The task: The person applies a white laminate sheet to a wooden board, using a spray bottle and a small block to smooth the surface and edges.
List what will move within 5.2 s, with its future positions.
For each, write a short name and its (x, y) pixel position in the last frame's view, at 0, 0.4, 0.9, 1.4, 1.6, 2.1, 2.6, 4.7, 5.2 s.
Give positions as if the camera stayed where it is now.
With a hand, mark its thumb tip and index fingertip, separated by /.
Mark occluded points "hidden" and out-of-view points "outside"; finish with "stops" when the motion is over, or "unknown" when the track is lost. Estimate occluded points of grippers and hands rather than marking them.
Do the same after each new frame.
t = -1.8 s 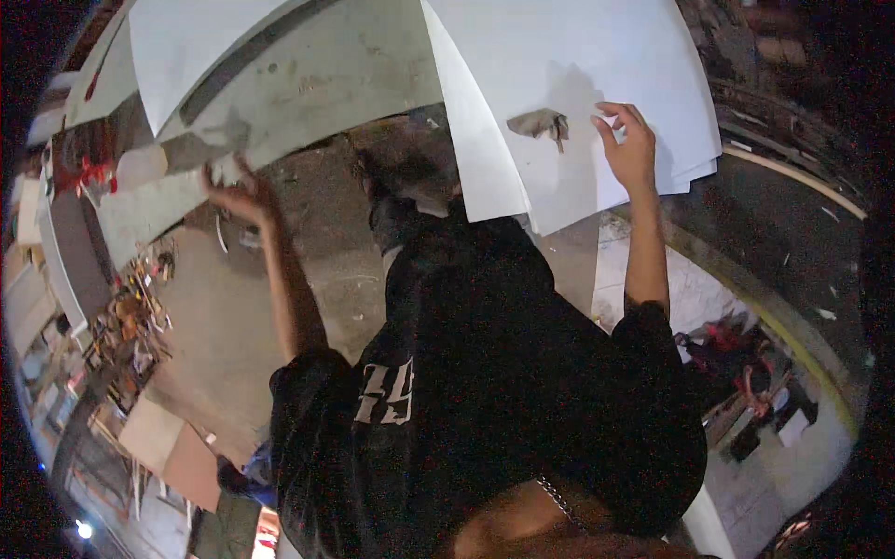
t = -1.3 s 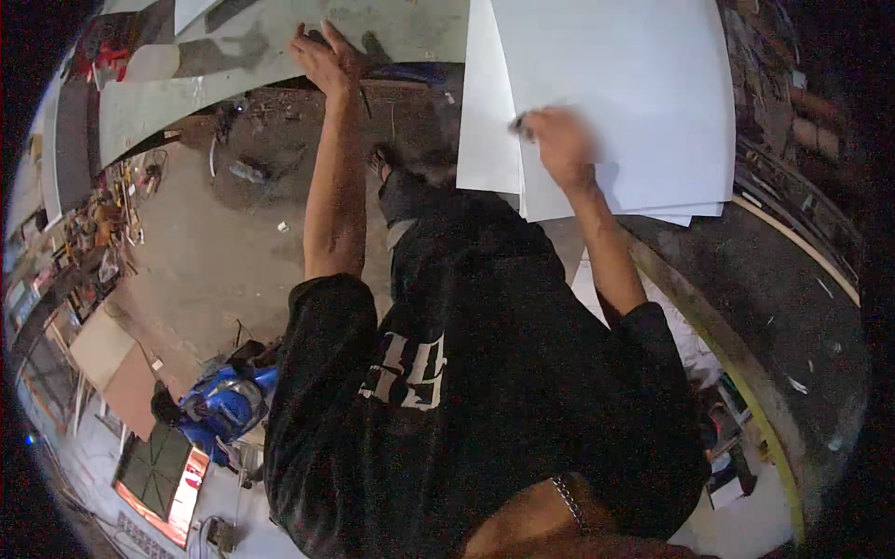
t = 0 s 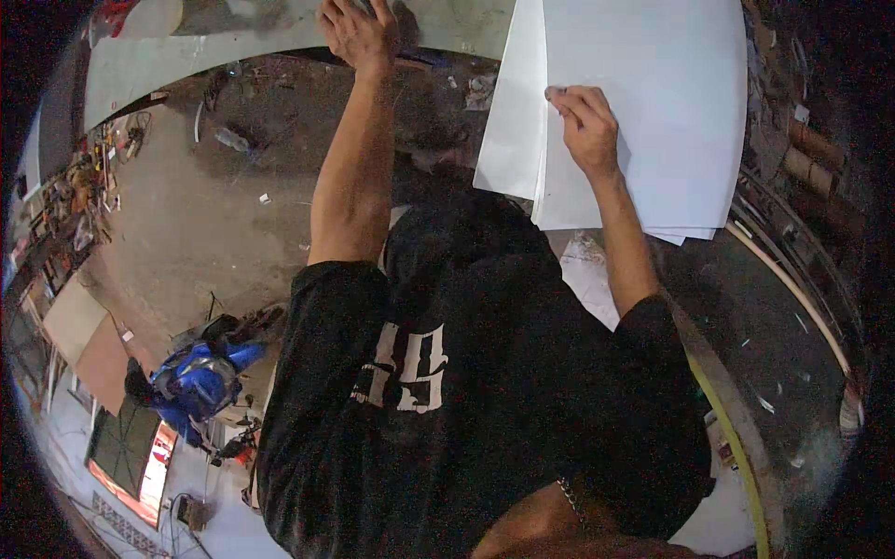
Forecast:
small gray-brown rubbing pad: (554, 94) (546, 112) (545, 107) (552, 67) (552, 85) (553, 99) (559, 51) outside outside
left hand: outside outside outside outside outside (385, 0)/outside outside outside outside
right hand: (560, 112)/(554, 105) (552, 121)/(546, 115) (555, 106)/(553, 104) (556, 74)/(555, 72) (554, 88)/(554, 87) (554, 99)/(555, 100) (557, 60)/(554, 58) outside outside

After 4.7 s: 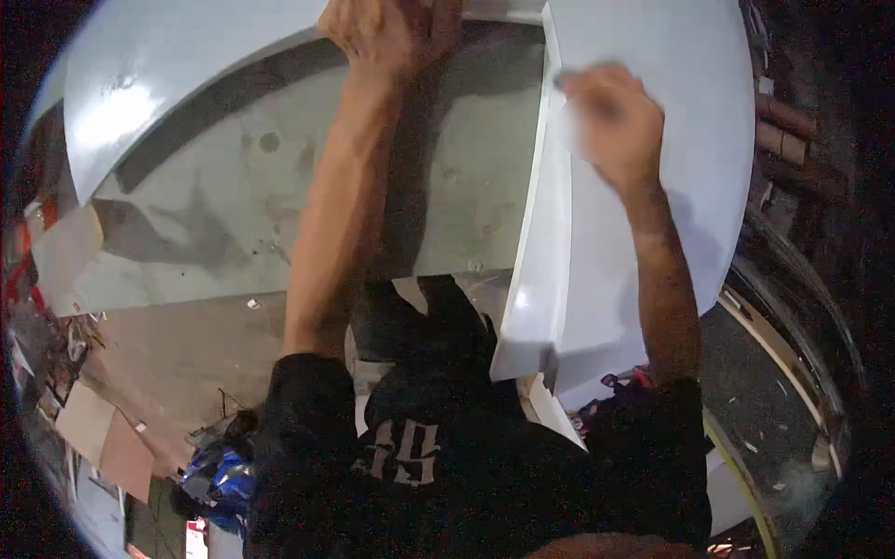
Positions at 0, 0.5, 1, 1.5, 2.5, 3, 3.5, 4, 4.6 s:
small gray-brown rubbing pad: (564, 80) (565, 84) (566, 88) (556, 16) outside outside outside outside (540, 38)
right hand: (579, 106)/(570, 101) (577, 110)/(569, 106) (582, 85)/(575, 83) (569, 36)/(565, 37) outside outside outside outside (548, 44)/(548, 41)

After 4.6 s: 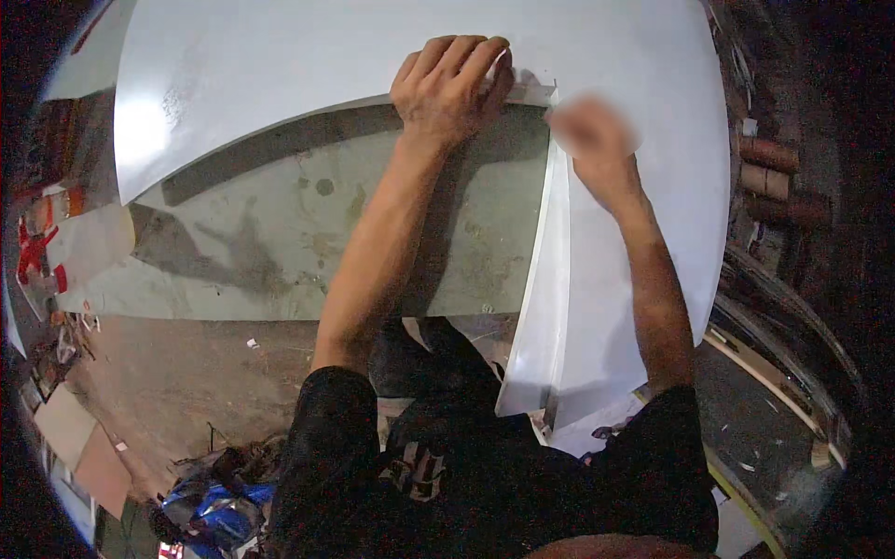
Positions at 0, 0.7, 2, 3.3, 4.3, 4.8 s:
small gray-brown rubbing pad: (552, 117) hidden (572, 117) (563, 127) (561, 218) (567, 236)
right hand: (559, 123)/(558, 120) (557, 118)/(554, 112) (578, 133)/(574, 131) (569, 132)/(571, 134) (580, 246)/(571, 244) (576, 247)/(563, 244)

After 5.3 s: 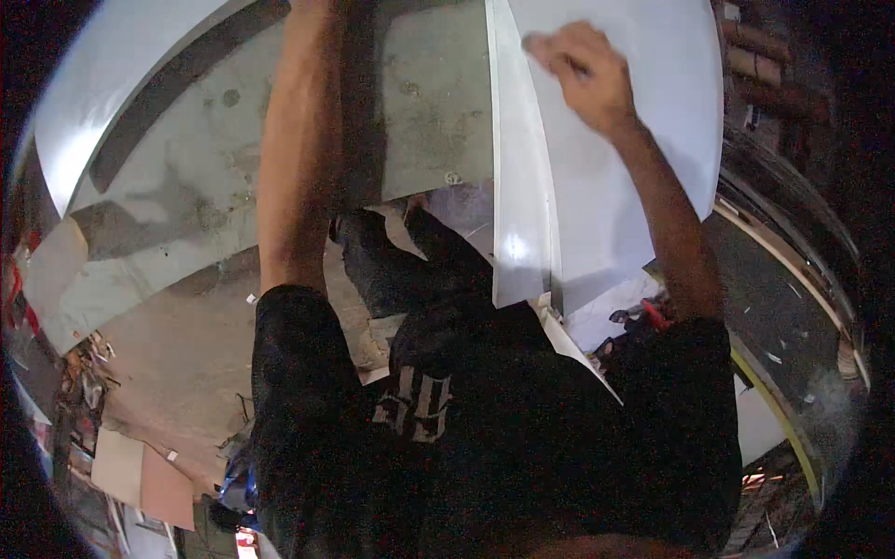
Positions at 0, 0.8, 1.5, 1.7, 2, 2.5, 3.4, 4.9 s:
small gray-brown rubbing pad: (533, 43) (551, 136) (541, 197) (531, 118) (551, 229) (553, 230) (551, 198) (513, 38)
left hand: outside outside (324, 72)/(244, 70) (335, 64)/(254, 62) (326, 63)/(246, 59) (382, 101)/(303, 74) (325, 100)/(259, 104) (326, 105)/(271, 105)
right hand: (547, 62)/(535, 58) (561, 142)/(548, 136) (557, 186)/(536, 189) (554, 134)/(532, 135) (568, 225)/(553, 227) (565, 228)/(553, 228) (569, 211)/(554, 212) (523, 47)/(514, 45)

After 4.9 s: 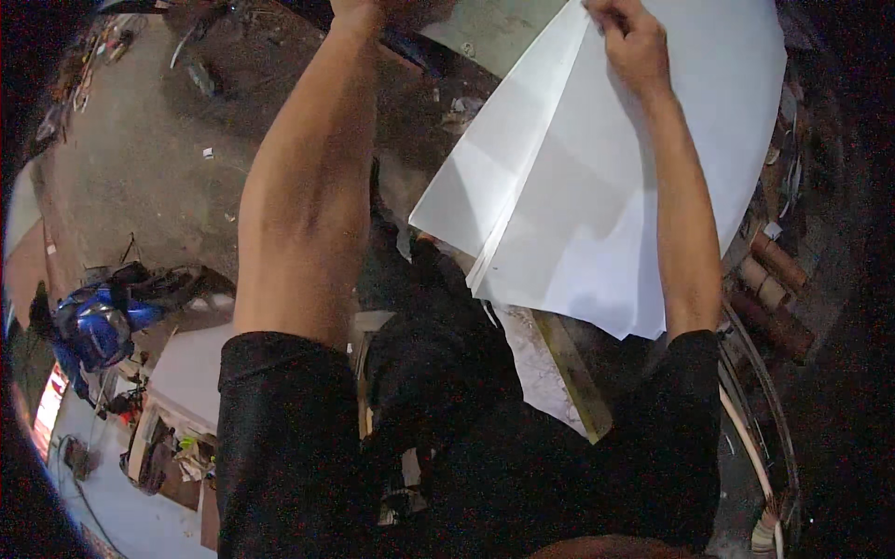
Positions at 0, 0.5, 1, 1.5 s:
small gray-brown rubbing pad: (589, 4) (523, 147) (501, 223) (655, 51)
right hand: (593, 15)/(587, 11) (542, 160)/(528, 150) (518, 234)/(509, 229) (657, 56)/(655, 58)

